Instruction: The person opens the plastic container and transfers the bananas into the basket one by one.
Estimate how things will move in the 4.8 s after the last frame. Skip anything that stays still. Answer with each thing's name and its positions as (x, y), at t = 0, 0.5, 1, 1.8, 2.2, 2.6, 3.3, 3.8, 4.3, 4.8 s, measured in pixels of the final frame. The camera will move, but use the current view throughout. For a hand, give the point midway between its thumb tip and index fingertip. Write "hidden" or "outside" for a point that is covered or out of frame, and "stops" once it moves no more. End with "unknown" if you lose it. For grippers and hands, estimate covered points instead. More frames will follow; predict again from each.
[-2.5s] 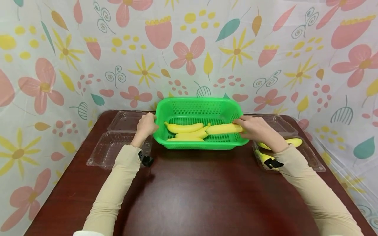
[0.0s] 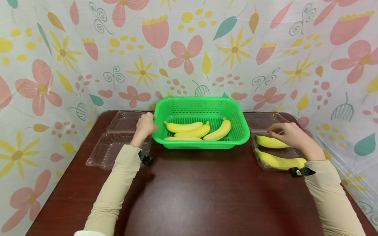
right hand: (275, 133) (281, 143) (283, 146) (283, 148) (285, 147) (284, 147) (284, 146) (284, 144) (281, 143) (282, 142)

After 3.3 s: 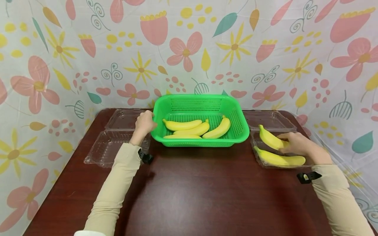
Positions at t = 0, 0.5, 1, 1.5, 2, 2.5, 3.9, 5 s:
yellow banana: (273, 141) (273, 139) (271, 136) (271, 135) (263, 132) (255, 128) (225, 133) (225, 133)
right hand: (283, 144) (283, 142) (280, 141) (281, 140) (274, 137) (266, 134) (248, 131) (283, 151)

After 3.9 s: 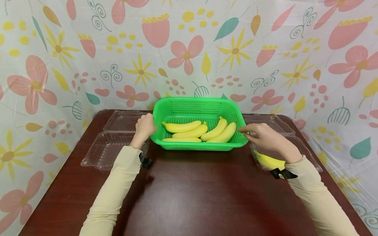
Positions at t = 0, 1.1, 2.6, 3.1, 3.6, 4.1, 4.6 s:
yellow banana: (274, 163) (274, 163) (277, 163) (278, 159) (277, 153) (275, 149) (273, 144)
right hand: (247, 134) (282, 154) (284, 163) (282, 158) (281, 152) (278, 150) (278, 147)

